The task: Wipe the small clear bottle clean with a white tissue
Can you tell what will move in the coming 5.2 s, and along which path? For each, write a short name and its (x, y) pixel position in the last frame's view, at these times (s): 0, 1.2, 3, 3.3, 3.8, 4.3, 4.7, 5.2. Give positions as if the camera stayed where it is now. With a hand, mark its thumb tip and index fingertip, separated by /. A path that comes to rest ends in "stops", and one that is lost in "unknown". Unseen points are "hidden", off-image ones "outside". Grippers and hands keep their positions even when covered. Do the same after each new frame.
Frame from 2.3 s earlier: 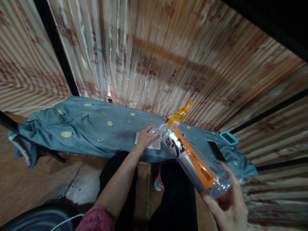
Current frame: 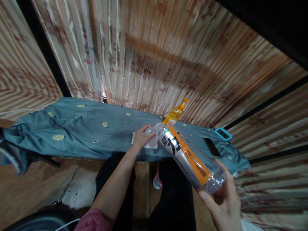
large plastic bottle with orange label: (189, 158) (189, 158) (182, 153) (178, 149) (166, 148) (133, 142) (114, 127) (119, 123)
left hand: (155, 133)/(153, 128) (155, 133)/(153, 128) (152, 127)/(152, 126) (150, 125)/(150, 124) (138, 129)/(136, 117) (134, 145)/(128, 140) (122, 131)/(110, 125) (126, 129)/(117, 122)
right hand: (197, 184)/(216, 161) (196, 185)/(216, 161) (194, 174)/(195, 160) (194, 165)/(188, 158) (183, 164)/(169, 156) (147, 155)/(136, 157) (166, 152)/(165, 149) (164, 140)/(165, 136)

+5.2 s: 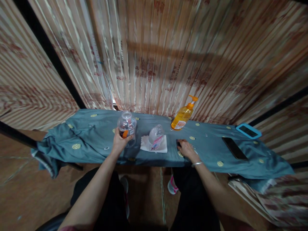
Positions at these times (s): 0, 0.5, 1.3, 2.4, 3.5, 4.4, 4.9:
black bottle cap: (179, 144) (165, 124) (159, 127) (158, 127) (159, 128) (159, 127) (157, 124)
white tissue: (154, 144) (154, 144) (154, 144) (154, 144) (154, 144) (154, 144) (160, 145)
left hand: (134, 135)/(125, 128) (141, 142)/(134, 126) (160, 141)/(157, 131) (161, 141)/(158, 131) (161, 142)/(158, 131) (160, 141)/(156, 130) (158, 138)/(154, 128)
right hand: (174, 143)/(175, 139) (162, 129)/(162, 123) (159, 134)/(158, 129) (159, 133)/(159, 128) (159, 134)/(159, 128) (160, 133)/(161, 128) (159, 142)/(160, 138)

